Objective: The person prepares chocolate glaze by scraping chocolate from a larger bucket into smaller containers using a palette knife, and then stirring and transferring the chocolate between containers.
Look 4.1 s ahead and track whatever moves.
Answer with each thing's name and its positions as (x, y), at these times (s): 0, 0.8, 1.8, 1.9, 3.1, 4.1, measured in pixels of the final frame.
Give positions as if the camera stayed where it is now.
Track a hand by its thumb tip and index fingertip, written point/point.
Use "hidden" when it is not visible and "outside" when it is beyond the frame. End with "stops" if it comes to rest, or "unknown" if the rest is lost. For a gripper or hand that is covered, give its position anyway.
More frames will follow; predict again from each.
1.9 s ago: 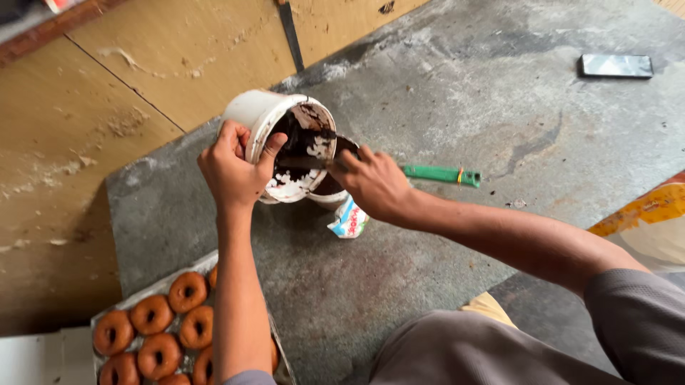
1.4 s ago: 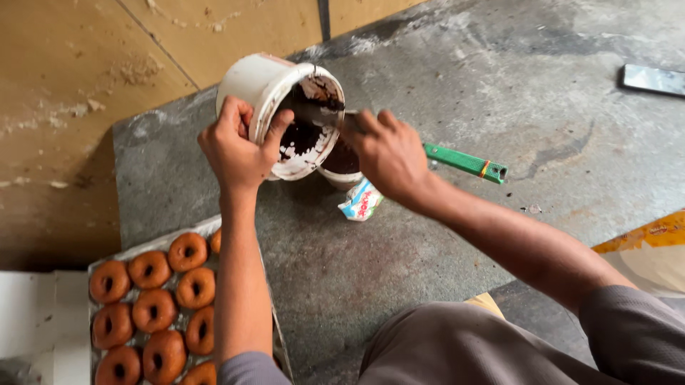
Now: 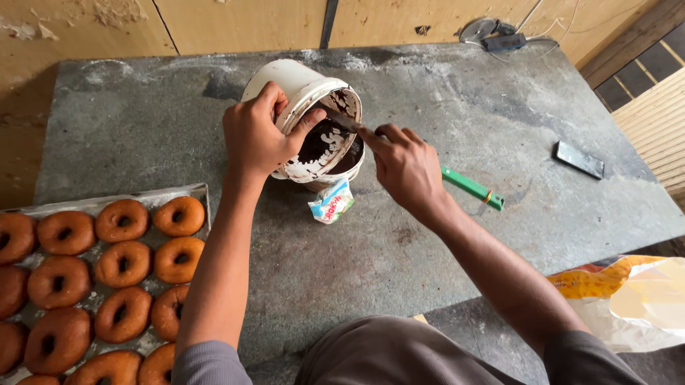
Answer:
large white plastic bucket: (301, 118) (302, 82) (315, 23) (303, 27) (265, 227) (265, 204)
long palette knife with green handle: (409, 158) (412, 134) (359, 159) (356, 159) (447, 246) (342, 246)
left hand: (327, 114)/(282, 114) (344, 98)/(296, 91) (330, 49)/(282, 51) (314, 45)/(267, 53) (223, 238)/(235, 255) (256, 225)/(230, 222)
right hand: (378, 141)/(360, 129) (384, 115)/(372, 83) (344, 138)/(326, 121) (353, 149)/(335, 133) (436, 242)/(430, 223) (315, 256)/(294, 229)

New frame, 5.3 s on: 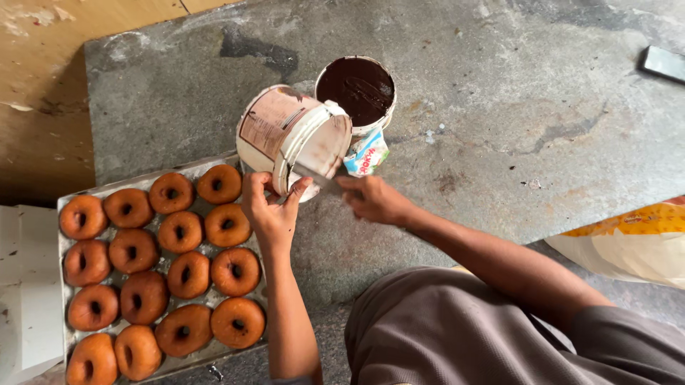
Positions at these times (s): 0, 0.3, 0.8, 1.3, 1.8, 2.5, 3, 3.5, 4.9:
large white plastic bucket: (293, 141) (256, 129) (243, 111) stops
small white tub of chocolate glaze: (356, 94) (356, 94) (356, 94) (356, 94) (356, 94) (348, 113) (358, 174) (357, 181) (352, 189)
long palette knife with green handle: (369, 201) (383, 166) (413, 161) (453, 186) (492, 183) (497, 197) (492, 186) (471, 152) (445, 131)
white and blue milk packet: (367, 155) (367, 155) (367, 155) (328, 164) (267, 155) (262, 164) stops
left hand: (310, 179)/(276, 183) (248, 155)/(241, 169) (265, 142)/(268, 154) (317, 163)/(312, 167) (286, 141)/(258, 140) (350, 139)/(334, 144) (352, 206)/(338, 207) (329, 194)/(330, 203) (315, 193)/(323, 206)
right hand: (343, 194)/(332, 174) (384, 169)/(369, 154) (410, 157)/(388, 140) (436, 179)/(422, 163) (478, 178)/(472, 156) (481, 191)/(476, 168) (475, 179)/(461, 165) (420, 160)/(415, 155) (407, 149)/(382, 147)

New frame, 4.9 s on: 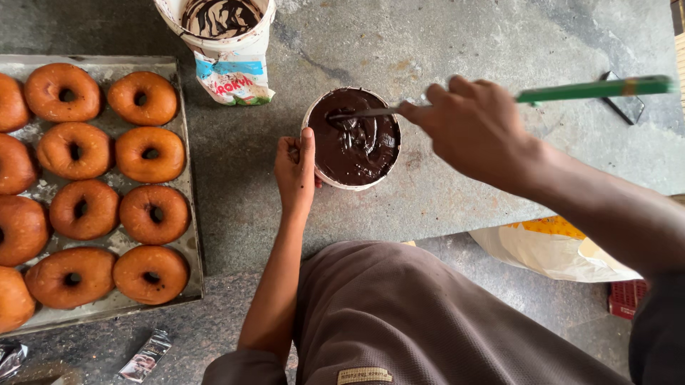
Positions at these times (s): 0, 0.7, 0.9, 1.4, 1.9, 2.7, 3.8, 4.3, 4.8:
long palette knife with green handle: (487, 101) (455, 137) (445, 146) (495, 120) (496, 89) (469, 105) (467, 117) (461, 141) (467, 127)
right hand: (437, 109)/(406, 99) (398, 146)/(397, 156) (385, 155)/(380, 160) (455, 124)/(433, 116) (442, 100)/(423, 96) (412, 138)/(414, 148) (420, 126)/(413, 127) (403, 153)/(396, 156) (412, 127)/(398, 119)

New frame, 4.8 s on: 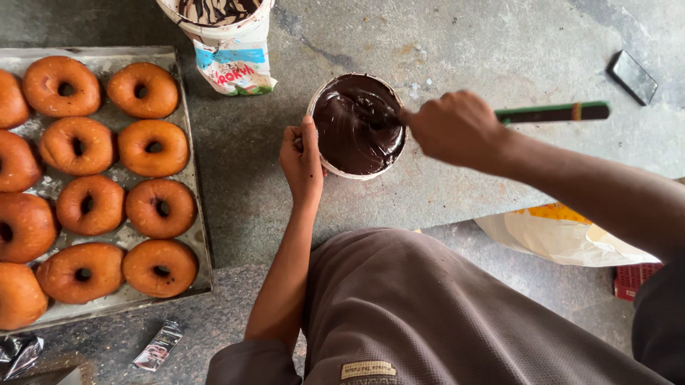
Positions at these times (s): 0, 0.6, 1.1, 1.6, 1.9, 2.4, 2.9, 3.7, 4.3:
long palette knife with green handle: (476, 118) (459, 130) (470, 124) (460, 133) (488, 95) (472, 128) (474, 117) (483, 101) (490, 120)
right hand: (419, 118)/(404, 110) (415, 134)/(407, 134) (408, 125)/(407, 123) (411, 138)/(403, 141) (435, 102)/(432, 99) (405, 138)/(400, 143) (424, 116)/(416, 109) (413, 129)/(416, 136) (431, 120)/(421, 112)

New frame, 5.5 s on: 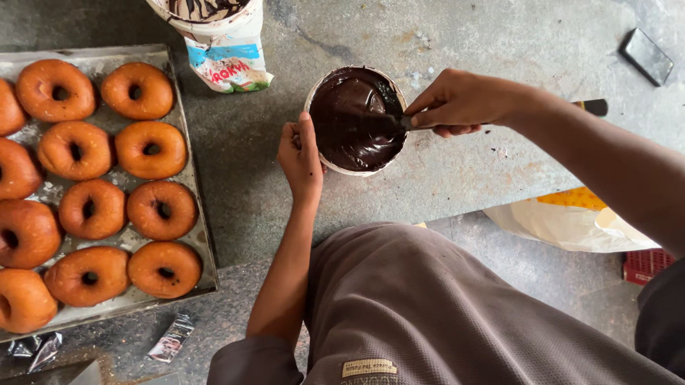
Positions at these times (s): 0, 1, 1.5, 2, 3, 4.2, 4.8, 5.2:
long palette knife with green handle: (471, 115) (495, 67) (495, 100) (499, 77) (502, 98) (463, 116) (460, 125) (421, 136)
right hand: (416, 124)/(407, 129) (443, 105)/(449, 107) (435, 120)/(429, 122) (432, 86)/(416, 75) (448, 98)/(437, 89) (419, 119)/(408, 121) (446, 132)/(431, 120) (417, 147)/(406, 130)

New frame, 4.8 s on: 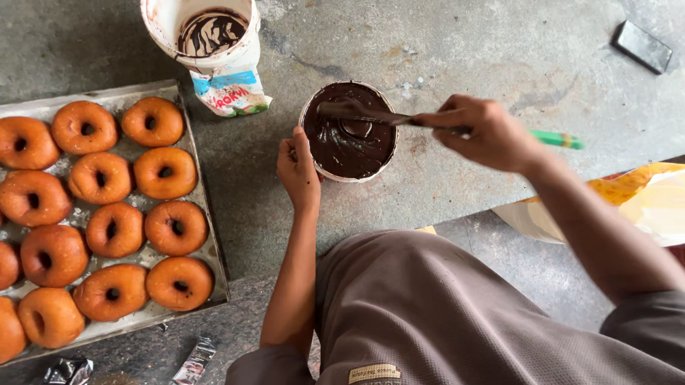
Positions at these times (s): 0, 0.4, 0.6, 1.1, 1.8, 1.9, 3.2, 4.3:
long palette knife with green handle: (447, 124) (414, 139) (439, 146) (505, 142) (469, 154) (475, 156) (505, 84) (468, 187)
right hand: (434, 132)/(419, 123) (412, 150)/(398, 135) (442, 158)/(429, 143) (495, 152)/(483, 137) (449, 148)/(460, 157) (461, 150)/(472, 160) (479, 108)/(457, 92) (473, 200)/(459, 182)

